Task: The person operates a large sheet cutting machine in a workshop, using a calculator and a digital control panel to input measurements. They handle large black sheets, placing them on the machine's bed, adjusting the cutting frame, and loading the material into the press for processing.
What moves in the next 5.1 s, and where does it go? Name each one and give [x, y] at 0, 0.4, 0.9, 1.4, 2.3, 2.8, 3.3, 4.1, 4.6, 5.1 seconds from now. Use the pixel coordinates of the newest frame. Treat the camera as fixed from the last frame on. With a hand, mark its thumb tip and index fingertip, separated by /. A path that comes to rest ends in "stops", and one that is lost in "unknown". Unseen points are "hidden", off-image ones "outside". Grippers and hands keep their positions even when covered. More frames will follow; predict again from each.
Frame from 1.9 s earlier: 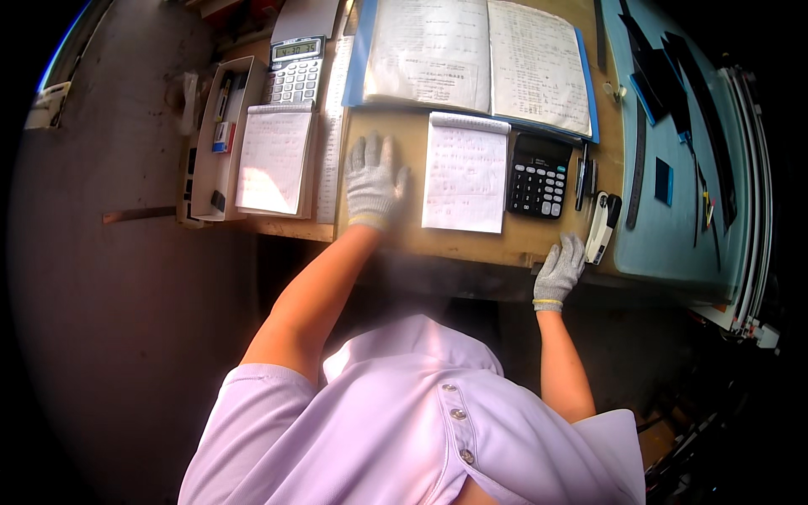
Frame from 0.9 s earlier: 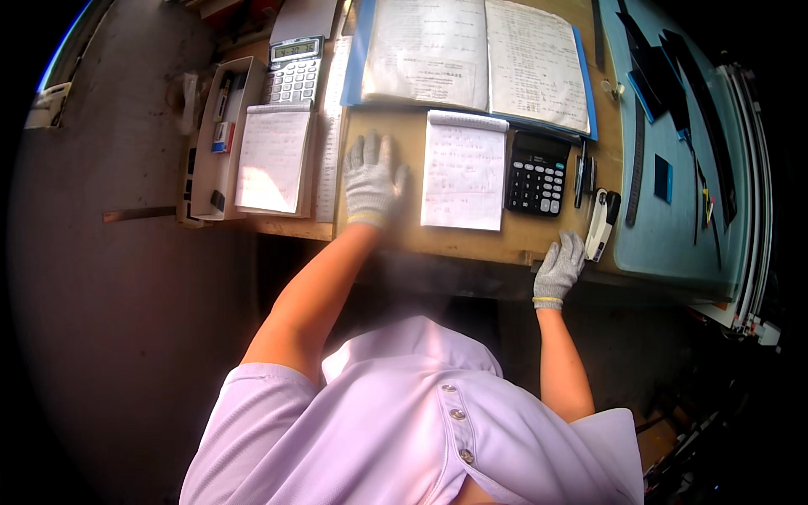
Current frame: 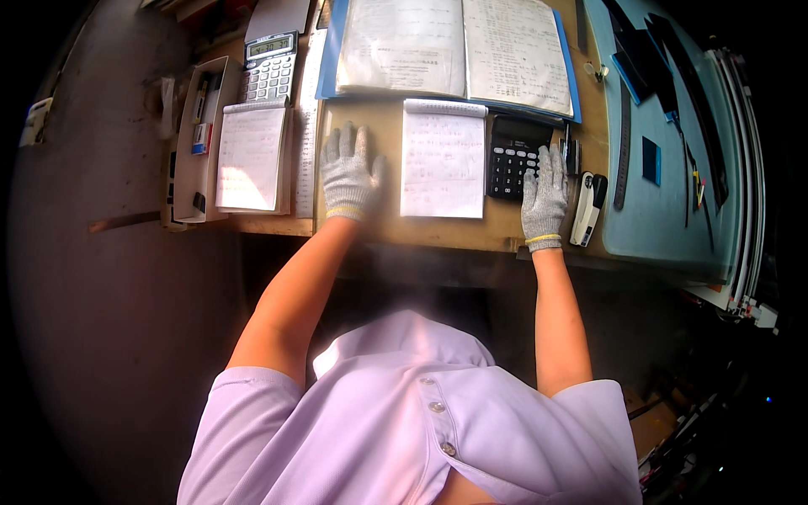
right hand: [531, 172]/[544, 148] [522, 174]/[537, 147] [510, 203]/[528, 176] [489, 203]/[497, 179] [520, 174]/[538, 149] [527, 191]/[547, 165] [502, 191]/[513, 171] [495, 182]/[505, 166] [520, 209]/[534, 191] [533, 220]/[544, 212]

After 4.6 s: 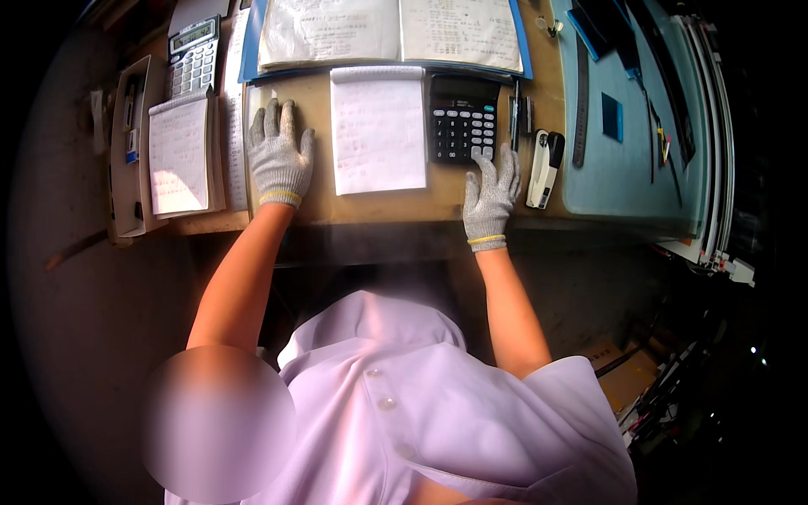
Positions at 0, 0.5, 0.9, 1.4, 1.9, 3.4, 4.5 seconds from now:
right hand: [469, 173]/[483, 153] [485, 184]/[496, 174] unknown

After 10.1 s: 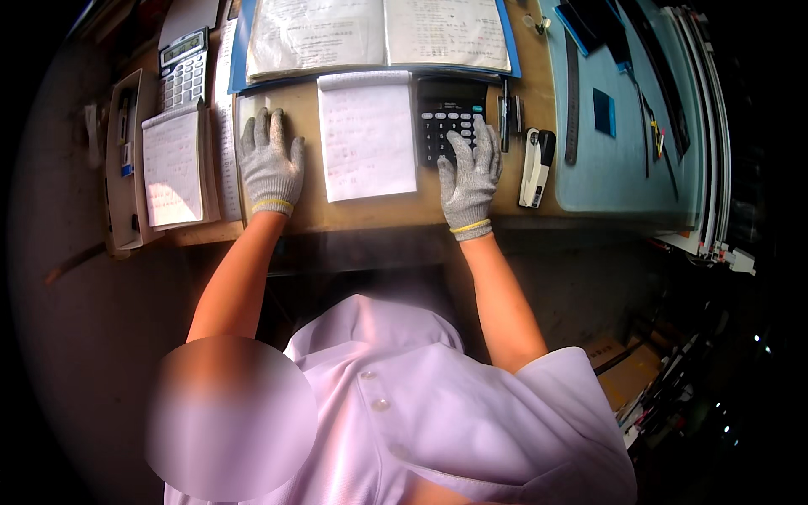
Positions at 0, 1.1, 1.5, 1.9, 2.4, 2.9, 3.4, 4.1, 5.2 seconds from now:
right hand: [442, 159]/[451, 140] [464, 171]/[482, 149] [460, 153]/[477, 128] [451, 155]/[469, 130] [456, 159]/[482, 135] [458, 159]/[482, 136] [454, 136]/[471, 105] [455, 162]/[470, 141] [456, 149]/[468, 132]

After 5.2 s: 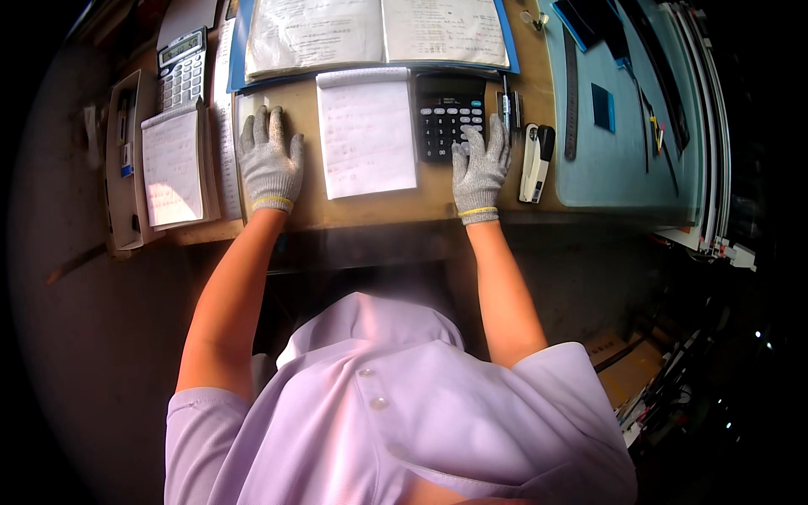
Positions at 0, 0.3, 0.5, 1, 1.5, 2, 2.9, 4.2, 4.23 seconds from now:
left hand: [296, 136]/[276, 107] [296, 135]/[276, 108] [297, 135]/[277, 108] [296, 135]/[277, 107] [300, 136]/[276, 107] [297, 136]/[277, 108] [398, 180]/[405, 145] [657, 205]/[666, 190] [660, 206]/[669, 192]
right hand: [455, 145]/[467, 128] [450, 154]/[458, 135] [461, 164]/[471, 146] [472, 174]/[493, 154] [473, 173]/[493, 154] [471, 174]/[493, 154] [524, 340]/[529, 341] [664, 293]/[659, 293] [671, 290]/[667, 290]

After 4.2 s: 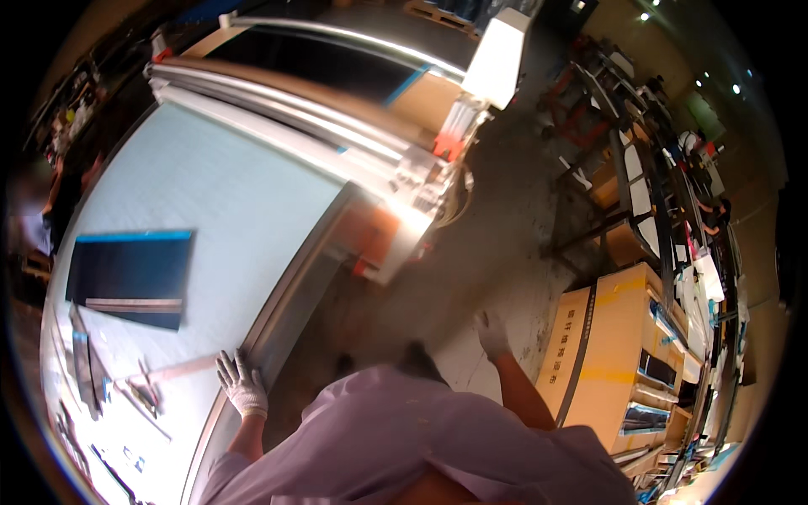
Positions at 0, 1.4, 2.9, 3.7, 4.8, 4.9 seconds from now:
left hand: [250, 374]/[229, 352] [436, 352]/[430, 363] [447, 345]/[442, 356] [445, 342]/[441, 351] stops
right hand: [473, 316]/[476, 313] [520, 68]/[512, 54] [512, 71]/[516, 55] [511, 76]/[512, 59] stops

